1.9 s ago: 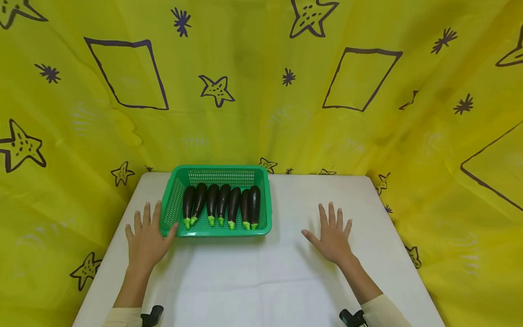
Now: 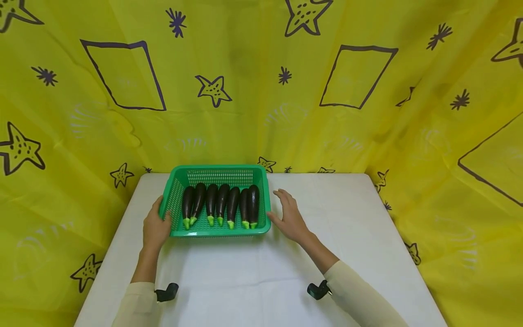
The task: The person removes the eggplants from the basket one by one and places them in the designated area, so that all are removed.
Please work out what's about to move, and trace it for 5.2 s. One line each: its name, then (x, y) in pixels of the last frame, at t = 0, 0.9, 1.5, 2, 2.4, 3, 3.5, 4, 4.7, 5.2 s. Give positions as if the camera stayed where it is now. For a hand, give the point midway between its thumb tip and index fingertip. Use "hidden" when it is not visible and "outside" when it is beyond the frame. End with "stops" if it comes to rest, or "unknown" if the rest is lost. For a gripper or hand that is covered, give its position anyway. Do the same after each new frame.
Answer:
right hand: (274, 202) (256, 191) (250, 189) (253, 189) (254, 189) (253, 192) (251, 193) (249, 193) (252, 192) (254, 188)

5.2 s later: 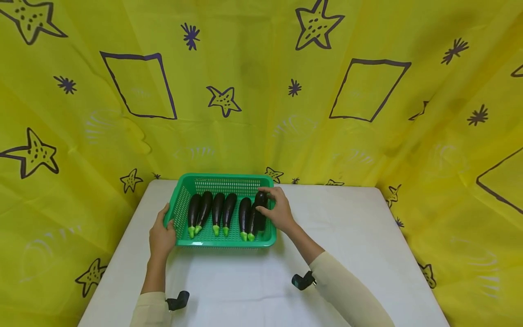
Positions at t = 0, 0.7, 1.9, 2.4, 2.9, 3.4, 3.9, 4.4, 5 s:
dark purple eggplant: (260, 212) (277, 196) (290, 211) (286, 213) (291, 214) stops
right hand: (261, 198) (282, 179) (297, 192) (293, 197) (296, 201) (297, 202) (299, 201) (298, 194) (278, 191)

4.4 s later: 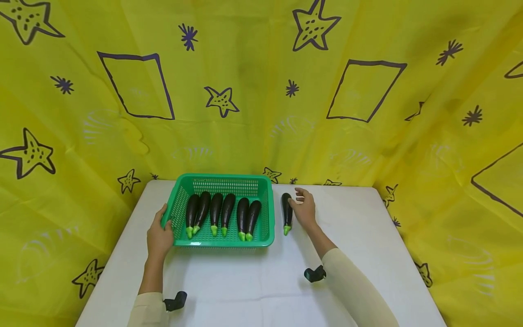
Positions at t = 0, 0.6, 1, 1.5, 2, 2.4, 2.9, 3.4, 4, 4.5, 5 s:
right hand: (296, 194) (276, 191) (264, 195) (256, 198) (253, 206) (253, 207) (250, 204) (254, 206) stops

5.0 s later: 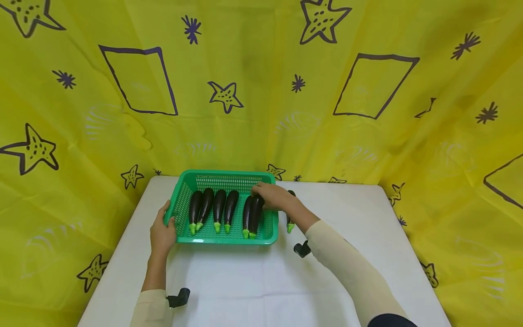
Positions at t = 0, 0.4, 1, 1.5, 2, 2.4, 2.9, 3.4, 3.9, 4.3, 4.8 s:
dark purple eggplant: (256, 214) (256, 214) (253, 214) (256, 207) (261, 198) (268, 195) (278, 191) (292, 191) (304, 197) (307, 206) (303, 210)
right hand: (260, 203) (258, 203) (255, 203) (259, 193) (271, 181) (279, 179) (293, 176) (305, 175) (316, 182) (316, 190) (312, 195)

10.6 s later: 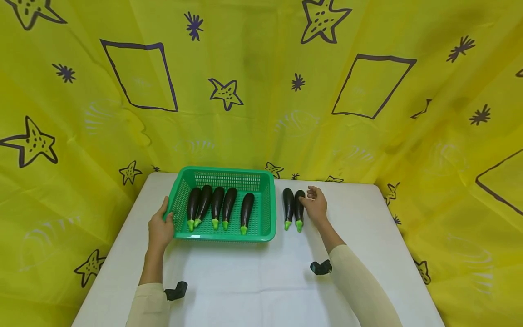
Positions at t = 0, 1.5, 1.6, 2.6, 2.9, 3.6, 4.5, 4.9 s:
right hand: (309, 193) (271, 189) (269, 189) (253, 194) (253, 195) stops

